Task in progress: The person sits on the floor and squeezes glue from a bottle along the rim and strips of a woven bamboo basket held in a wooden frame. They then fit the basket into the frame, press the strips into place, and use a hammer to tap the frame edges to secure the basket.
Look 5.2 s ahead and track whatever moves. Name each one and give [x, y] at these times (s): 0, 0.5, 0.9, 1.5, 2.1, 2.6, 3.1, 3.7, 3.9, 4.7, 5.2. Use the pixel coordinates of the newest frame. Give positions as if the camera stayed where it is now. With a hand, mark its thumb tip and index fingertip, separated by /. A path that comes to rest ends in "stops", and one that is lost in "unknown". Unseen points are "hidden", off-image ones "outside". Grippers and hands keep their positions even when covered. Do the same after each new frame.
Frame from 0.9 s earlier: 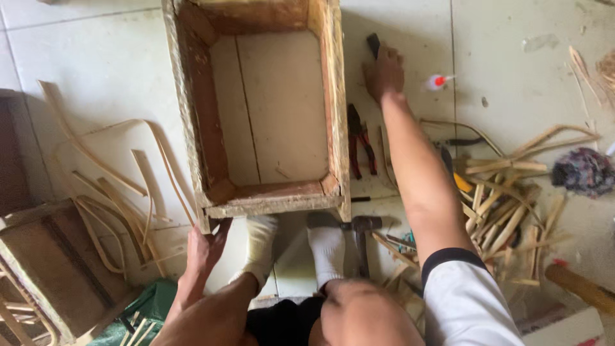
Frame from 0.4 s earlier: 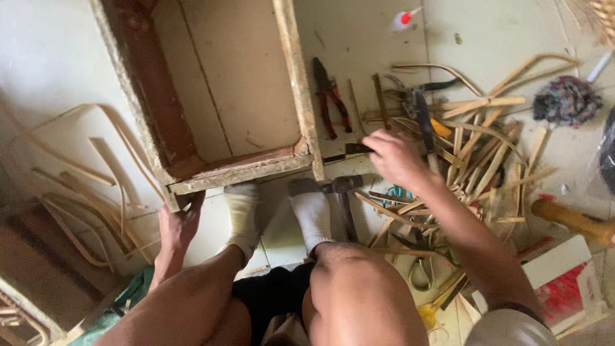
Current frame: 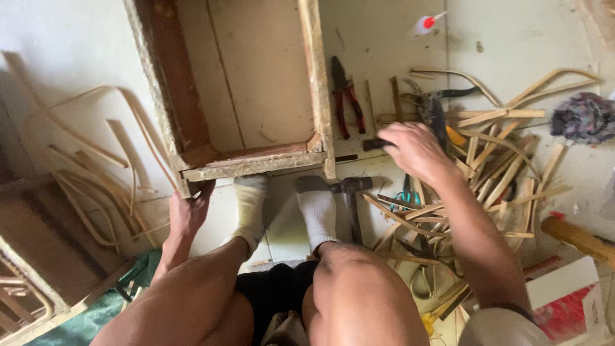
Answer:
black tubular handle: [377, 144] [356, 159] [362, 157] [362, 152] [348, 157] [343, 159] [349, 154] [344, 159] [335, 160] [370, 152] outside
left hand: [210, 180]/[205, 179] [212, 182]/[208, 181] [220, 179]/[213, 179] [223, 174]/[216, 174] [213, 181]/[208, 178] [207, 185]/[204, 184] [213, 181]/[208, 178] [209, 183]/[207, 181] [204, 184]/[199, 181] [206, 195]/[200, 182] outside
right hand: [384, 151]/[378, 145] [349, 153]/[344, 157] [348, 171]/[358, 166] [343, 158]/[361, 158] [338, 167]/[345, 161] [333, 159]/[339, 139] [336, 161]/[344, 144] [339, 161]/[348, 151] [333, 165]/[341, 162] [383, 158]/[386, 157] outside

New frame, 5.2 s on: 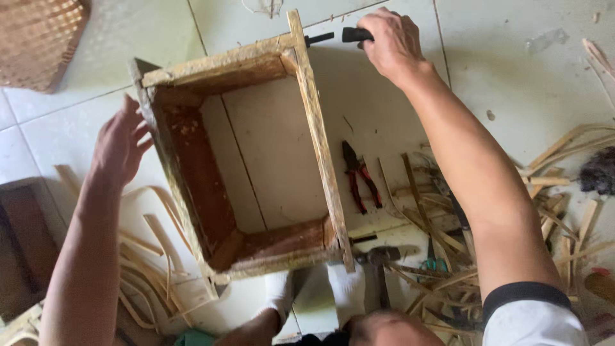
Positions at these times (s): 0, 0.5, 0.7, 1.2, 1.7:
black tubular handle: [357, 35] [318, 55] [319, 55] [322, 50] [322, 49]
left hand: [129, 103]/[153, 103] [148, 81]/[164, 89] [151, 85]/[167, 90] [152, 81]/[170, 85] [154, 89]/[174, 93]
right hand: [359, 41]/[358, 31] [328, 56]/[322, 50] [324, 57]/[323, 48] [313, 36]/[318, 32] [310, 38]/[325, 41]

